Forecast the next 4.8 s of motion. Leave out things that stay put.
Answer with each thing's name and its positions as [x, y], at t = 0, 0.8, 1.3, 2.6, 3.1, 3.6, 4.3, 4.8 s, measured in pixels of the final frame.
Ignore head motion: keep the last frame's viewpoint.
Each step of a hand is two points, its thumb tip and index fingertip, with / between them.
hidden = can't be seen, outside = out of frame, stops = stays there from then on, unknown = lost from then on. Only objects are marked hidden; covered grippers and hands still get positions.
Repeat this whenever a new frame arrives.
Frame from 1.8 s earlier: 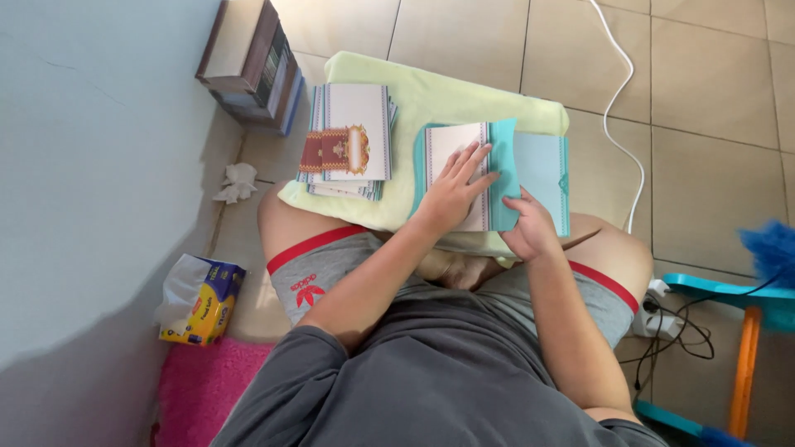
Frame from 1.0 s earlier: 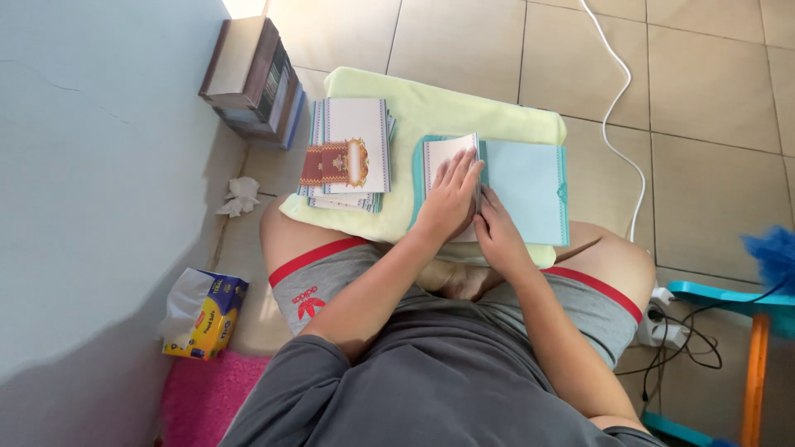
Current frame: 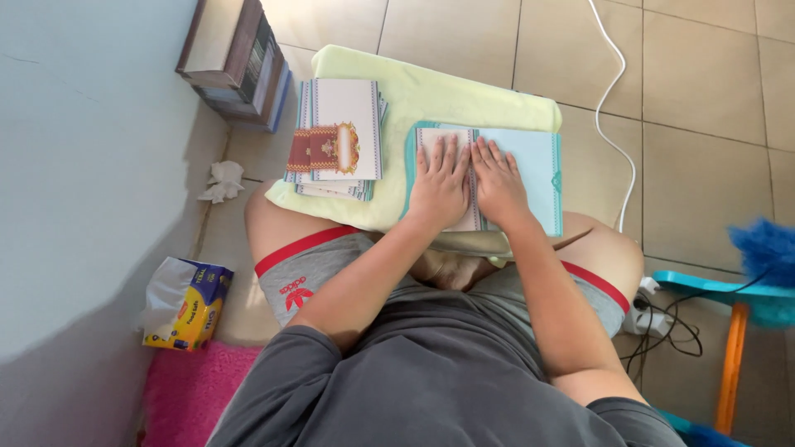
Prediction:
folding invitation card with teal edges: [447, 179] [449, 185] [451, 179] [448, 180] [451, 185] [451, 186] [439, 216] [426, 170]
left hand: [466, 181]/[468, 150] [476, 187]/[478, 157] [469, 182]/[464, 149] [470, 157]/[467, 127] [475, 168]/[478, 139] [470, 167]/[473, 140] [482, 261]/[481, 220] [411, 181]/[419, 139]
right hand: [483, 175]/[472, 145] [484, 208]/[481, 175] [489, 203]/[484, 170] [487, 210]/[476, 178] [487, 200]/[479, 171] [485, 189]/[478, 160] [508, 192]/[503, 177] [506, 187]/[510, 171]

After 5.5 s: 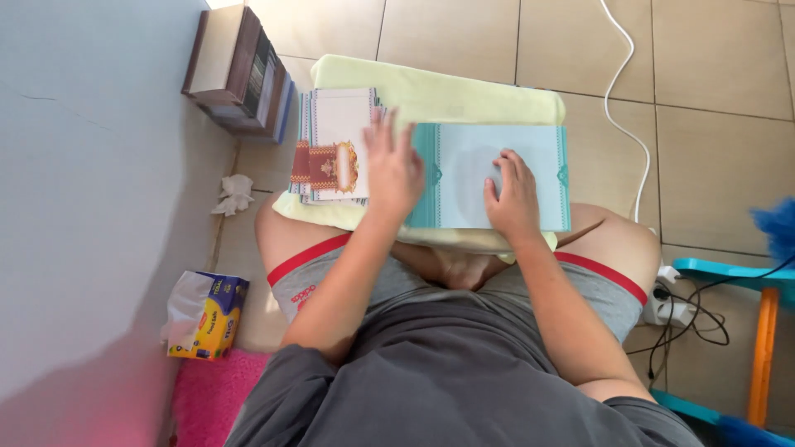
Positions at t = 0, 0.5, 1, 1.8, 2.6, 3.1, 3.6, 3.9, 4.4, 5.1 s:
folding invitation card with teal edges: [482, 175] [482, 175] [482, 175] [482, 175] [502, 163] [467, 168] [464, 174] [461, 172] stops
left hand: [410, 153]/[414, 125] [486, 192]/[498, 160] [492, 193]/[501, 165] [501, 196]/[500, 158] [509, 192]/[510, 155] [447, 148]/[444, 118] [490, 161]/[499, 132] [485, 158]/[495, 126] [481, 156]/[484, 126] [479, 159]/[483, 130]
right hand: [488, 183]/[495, 166] [497, 185]/[498, 172] [539, 190]/[569, 173] [542, 188]/[570, 172] [574, 175]/[595, 139] [494, 196]/[497, 172] [507, 199]/[494, 181] [500, 198]/[493, 169] [486, 188]/[494, 156] [483, 195]/[493, 161]

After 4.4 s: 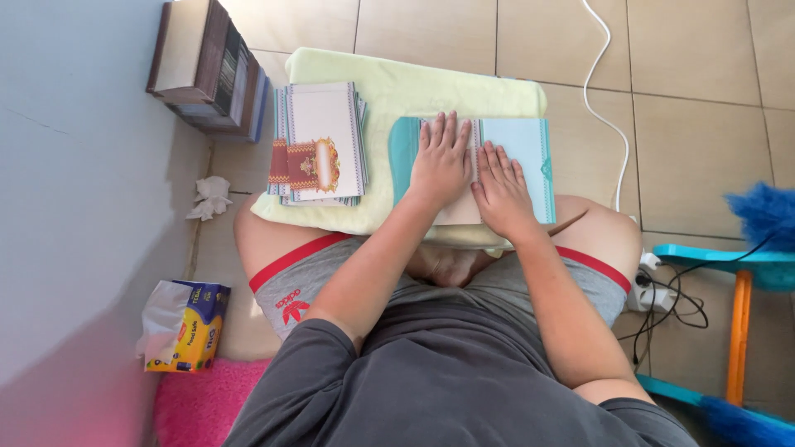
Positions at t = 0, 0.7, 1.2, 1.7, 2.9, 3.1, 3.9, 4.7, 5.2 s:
folding invitation card with teal edges: [445, 171] [444, 171] [443, 169] [443, 167] [443, 169] [444, 167] [445, 150] [445, 178] [445, 168]
left hand: [466, 152]/[468, 121] [465, 154]/[467, 125] [464, 151]/[468, 122] [464, 148]/[466, 119] [466, 155]/[466, 124] [463, 149]/[467, 119] [467, 131]/[472, 99] [465, 161]/[472, 131] [479, 161]/[489, 134]
right hand: [474, 183]/[480, 151] [471, 191]/[479, 156] [472, 188]/[478, 155] [473, 171]/[481, 141] [472, 159]/[479, 129] [475, 186]/[481, 153] [480, 173]/[489, 139] [483, 181]/[482, 151] [486, 198]/[489, 164]

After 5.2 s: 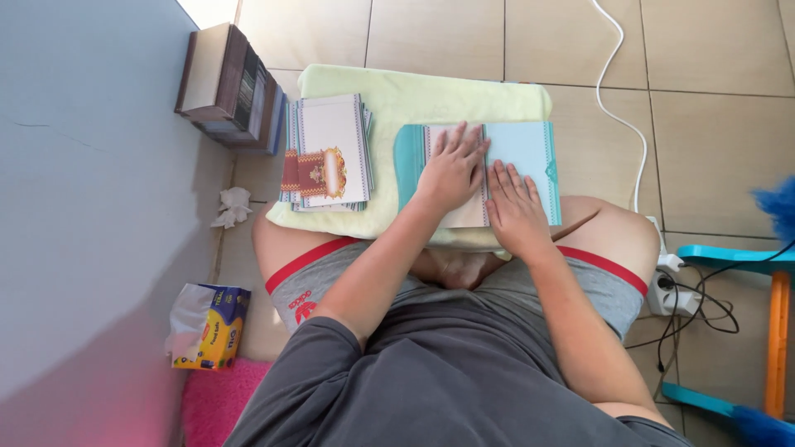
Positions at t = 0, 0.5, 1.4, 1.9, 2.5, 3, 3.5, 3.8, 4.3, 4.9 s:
folding invitation card with teal edges: [447, 175] [449, 171] [456, 187] [463, 190] [470, 165] [452, 177] stops
left hand: [480, 167]/[489, 141] [481, 167]/[490, 139] [468, 183]/[473, 163] [481, 204]/[503, 175] [432, 148]/[426, 139] [463, 182]/[471, 156] [472, 179]/[473, 146] [469, 177]/[469, 145] [465, 186]/[467, 159] [463, 177]/[464, 156]
right hand: [487, 202]/[489, 170] [487, 195]/[489, 163] [498, 211]/[497, 203] [495, 219]/[497, 230] [499, 193]/[499, 171] [491, 187]/[482, 174] [486, 197]/[477, 180] [490, 200]/[474, 171] [489, 178]/[473, 147] [489, 177]/[473, 147]

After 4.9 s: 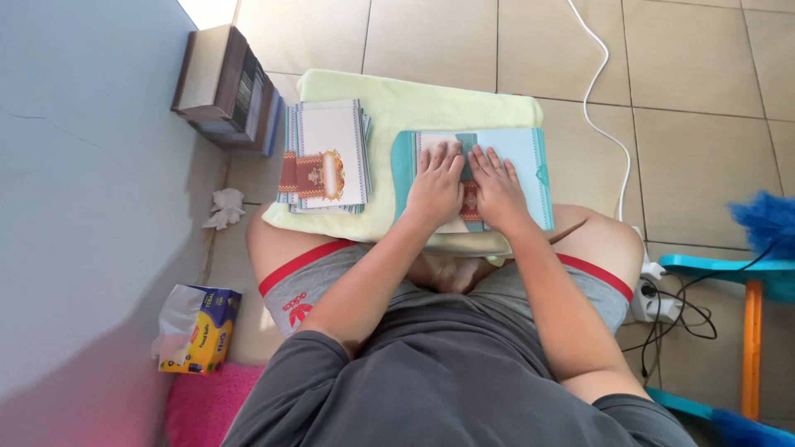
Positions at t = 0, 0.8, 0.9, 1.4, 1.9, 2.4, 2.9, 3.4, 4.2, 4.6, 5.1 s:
folding invitation card with teal edges: [450, 183] [448, 182] [449, 181] [458, 179] [453, 182] [446, 182] [444, 183] [448, 188] [443, 195] [436, 204] [390, 155]
left hand: [459, 183]/[460, 162] [452, 181]/[458, 156] [452, 179]/[458, 156] [452, 178]/[474, 159] [451, 175]/[459, 171] [461, 181]/[471, 153] [459, 180]/[465, 153] [460, 187]/[464, 157] [475, 210]/[462, 170] [455, 234]/[471, 203] [357, 166]/[352, 141]
right hand: [484, 183]/[469, 154] [459, 218]/[482, 180] [468, 214]/[486, 175] [483, 198]/[486, 167] [491, 189]/[481, 172] [472, 208]/[471, 188] [481, 203]/[468, 175] [481, 175]/[468, 146] [509, 188]/[496, 189] [504, 177]/[495, 179] [499, 181]/[500, 180]

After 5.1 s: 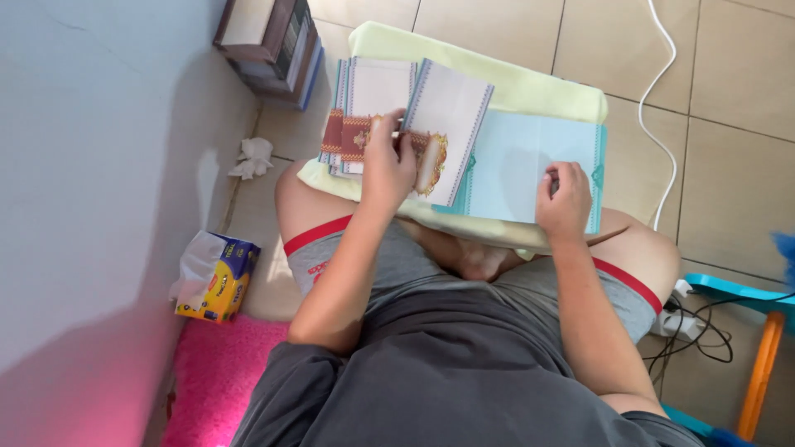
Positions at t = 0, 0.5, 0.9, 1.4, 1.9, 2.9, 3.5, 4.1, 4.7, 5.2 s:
folding invitation card with teal edges: [442, 132] [371, 115] stops
folding invitation card with teal edges: [517, 169] [517, 169] [517, 169] [517, 169] [525, 167] [502, 162] [483, 164] [480, 169] [479, 168] [484, 157]
left hand: [404, 138]/[403, 110] [369, 125]/[365, 99] [517, 182]/[531, 156] [523, 190]/[530, 155] [537, 182]/[535, 162] [497, 165]/[488, 119] [505, 169]/[512, 140] [514, 160]/[526, 128] [512, 156]/[518, 127] [511, 142]/[515, 112]
right hand: [545, 176]/[547, 175] [543, 180]/[545, 177] [538, 185]/[543, 175] [562, 197]/[599, 181] [562, 198]/[571, 166] [526, 208]/[533, 174] [522, 207]/[521, 172] [522, 211]/[520, 177] [525, 181]/[516, 148] [529, 183]/[521, 150]

